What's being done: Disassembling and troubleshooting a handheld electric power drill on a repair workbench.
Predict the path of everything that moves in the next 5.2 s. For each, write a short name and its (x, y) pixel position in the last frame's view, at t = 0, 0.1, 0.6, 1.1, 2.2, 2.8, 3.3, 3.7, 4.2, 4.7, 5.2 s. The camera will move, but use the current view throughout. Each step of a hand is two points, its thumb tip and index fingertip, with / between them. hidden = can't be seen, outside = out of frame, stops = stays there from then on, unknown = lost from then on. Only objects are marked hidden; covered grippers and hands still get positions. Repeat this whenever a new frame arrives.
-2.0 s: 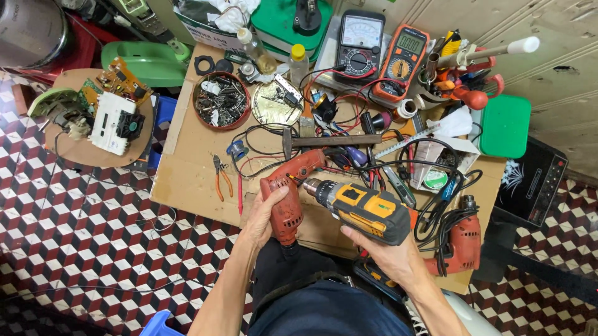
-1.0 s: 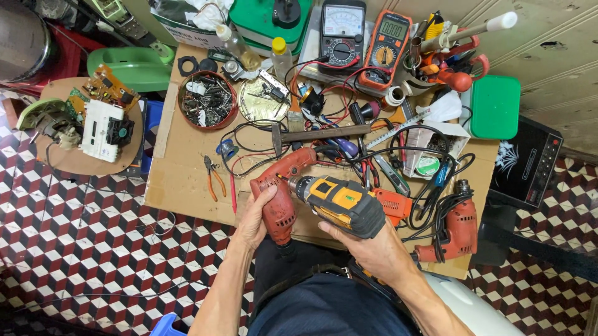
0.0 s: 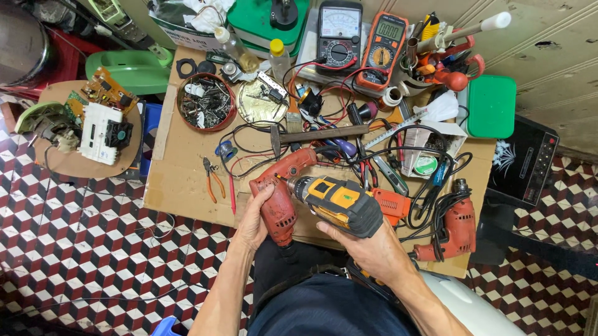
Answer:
red corded power drill: (276, 197) (275, 197) (271, 192) (268, 194) (271, 196) (271, 196) (271, 197) (270, 206) stops
yellow and black cordless drill: (341, 204) (345, 206) (375, 229) (369, 234) (360, 229) (337, 218) (329, 222) (315, 212) (301, 205) stops
left hand: (269, 187)/(278, 180) (268, 187)/(277, 179) (258, 179)/(272, 176) (253, 182)/(271, 181) (257, 182)/(272, 178) (255, 180)/(272, 180) (255, 184)/(272, 183) (253, 196)/(275, 196) stops
right hand: (322, 230)/(324, 205) (325, 231)/(328, 207) (355, 256)/(353, 232) (355, 259)/(357, 235) (346, 256)/(348, 231) (329, 245)/(329, 201) (327, 248)/(320, 199) (314, 239)/(318, 207) (303, 235)/(305, 192) (305, 234)/(307, 193) (304, 235)/(306, 197)

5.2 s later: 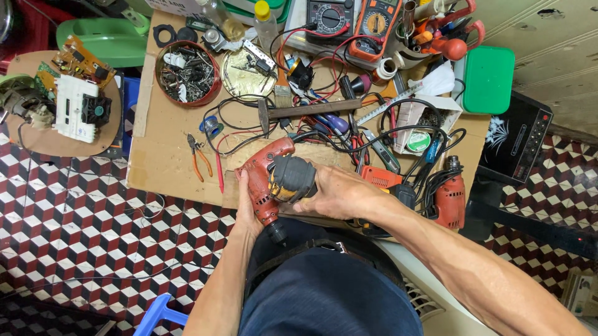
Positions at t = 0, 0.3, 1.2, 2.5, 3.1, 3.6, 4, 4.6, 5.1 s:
red corded power drill: (260, 184) (260, 184) (262, 166) (268, 151) (265, 143) (289, 152) (297, 180) (289, 177) (288, 173)
yellow and black cordless drill: (292, 178) (293, 179) (416, 186) (426, 173) stops
left hand: (242, 170)/(268, 170) (243, 171)/(267, 173) (262, 160)/(270, 166) (250, 141)/(275, 147) (251, 124)/(272, 141) (275, 166)/(283, 128) (268, 178)/(294, 155) (259, 170)/(269, 147) (256, 162)/(269, 147)
right hand: (296, 211)/(297, 173) (298, 210)/(300, 174) (403, 198)/(398, 197) (317, 179)/(311, 182) (292, 170)/(279, 171) (309, 174)/(293, 164) (334, 180)/(321, 170) (307, 180)/(332, 179) (276, 188)/(297, 160)

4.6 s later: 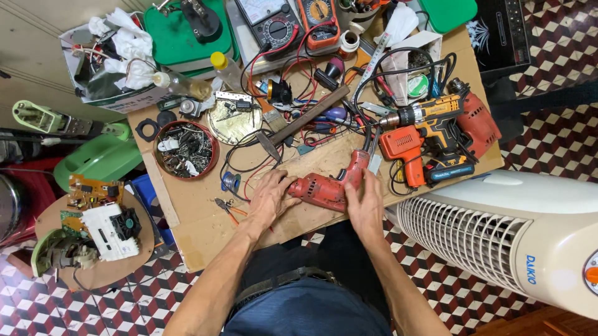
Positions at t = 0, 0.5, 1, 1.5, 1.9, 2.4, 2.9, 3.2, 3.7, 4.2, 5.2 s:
red corded power drill: (327, 191) (322, 188) (323, 185) (311, 181) (326, 174) (332, 181) (324, 189) (320, 178) (317, 181) (316, 188) (317, 179)
left hand: (297, 202)/(293, 177) (288, 195)/(292, 176) (287, 191)/(286, 166) (300, 187)/(309, 174) (317, 182)/(319, 166) (328, 193)/(334, 173) (306, 199)/(314, 175) (296, 193)/(314, 174) (298, 196)/(303, 177) (302, 201)/(305, 191) (353, 195)/(337, 188)
right hand: (346, 186)/(363, 171) (321, 207)/(324, 173) (321, 203)/(325, 169) (310, 204)/(319, 178) (330, 190)/(326, 167) (342, 194)/(335, 177) (349, 172)/(336, 169) (355, 192)/(340, 168) (347, 164)/(343, 177) (353, 197)/(343, 182) (370, 189)/(365, 171)

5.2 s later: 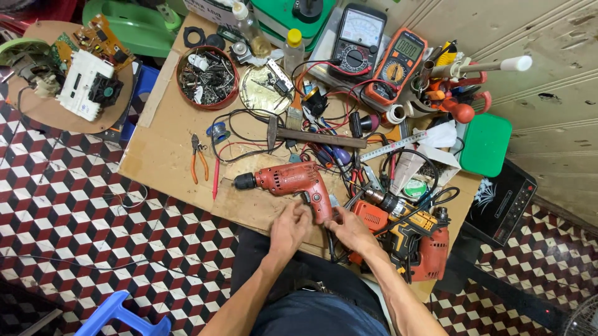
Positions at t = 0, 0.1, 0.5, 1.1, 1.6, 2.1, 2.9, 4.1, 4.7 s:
red corded power drill: (293, 179) (294, 177) (295, 171) (294, 178) (295, 179) (295, 181) (294, 174) (295, 165) (294, 155)
wooden-handled hammer: (309, 136) (309, 136) (309, 130) (324, 143) (329, 146) (330, 161) (354, 204) (315, 234) (314, 214)
left hand: (309, 215)/(302, 201) (296, 205)/(288, 186) (286, 187)/(286, 154) (285, 194)/(284, 161) (282, 191)/(284, 162) (283, 192)/(285, 166) (281, 185)/(279, 165) (280, 184)/(277, 155) (282, 176)/(274, 152)
right hand: (325, 222)/(334, 207) (329, 214)/(338, 201) (330, 145)/(335, 129) (337, 154)/(340, 151) (340, 162)/(339, 148) (343, 171)/(344, 158) (356, 213)/(351, 208) (327, 258)/(336, 240) (308, 242)/(324, 232)

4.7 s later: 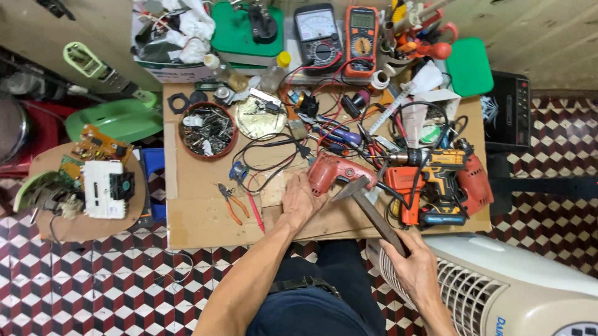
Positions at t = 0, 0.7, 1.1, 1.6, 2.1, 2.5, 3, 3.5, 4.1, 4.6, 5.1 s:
red corded power drill: (325, 173) (323, 178) (333, 181) (340, 173) (335, 168) (343, 181) (349, 172) (340, 182) (345, 177) (315, 194) (315, 194)
wooden-handled hammer: (374, 216) (197, 203) (212, 199) stops
red drill casing half: hidden hidden hidden hidden hidden hidden hidden hidden hidden (312, 160) (314, 174)
left hand: (324, 195)/(305, 178) (207, 198)/(207, 194) (306, 198)/(297, 174) (339, 193)/(323, 165) (369, 191)/(379, 178) (371, 188)/(384, 170) (359, 187)/(346, 147) (337, 201)/(326, 173) (338, 193)/(328, 167) (307, 182)/(290, 153) (301, 198)/(295, 160)
right hand: (383, 243)/(391, 227) (314, 229)/(314, 224) (376, 197)/(381, 191) (373, 194)/(385, 176) (383, 194)/(388, 184) (387, 195)/(387, 182) (387, 196)/(391, 180) (382, 221)/(389, 198) (369, 203)/(391, 178) (389, 227)/(386, 221) (328, 199)/(343, 167)

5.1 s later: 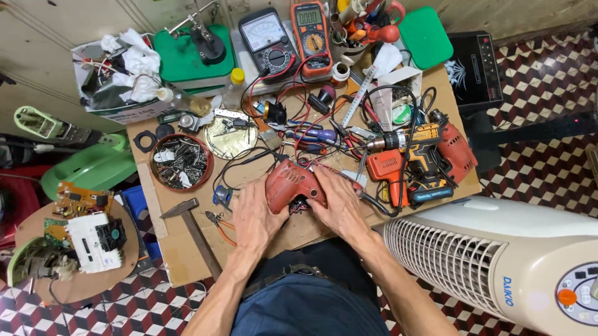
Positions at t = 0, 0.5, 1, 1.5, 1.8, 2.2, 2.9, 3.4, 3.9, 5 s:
red drill casing half: (291, 182) (290, 182) (295, 182) (295, 180) (294, 180) (295, 182) (303, 186) (315, 196) (310, 194) (309, 180)
left hand: (284, 209)/(267, 174) (290, 208)/(268, 173) (188, 214)/(213, 215) (243, 193)/(256, 185) (252, 189)/(258, 181) (250, 191)/(254, 181) (264, 194)/(266, 191) (251, 187)/(255, 183) (269, 187)/(270, 183) (279, 198)/(284, 192)
right hand: (311, 203)/(317, 168) (313, 202)/(310, 177) (324, 199)/(323, 174) (322, 200)/(325, 173) (322, 200)/(325, 174) (322, 203)/(324, 176) (330, 206)/(331, 180) (342, 216)/(346, 192) (338, 216)/(343, 192) (331, 208)/(341, 182)

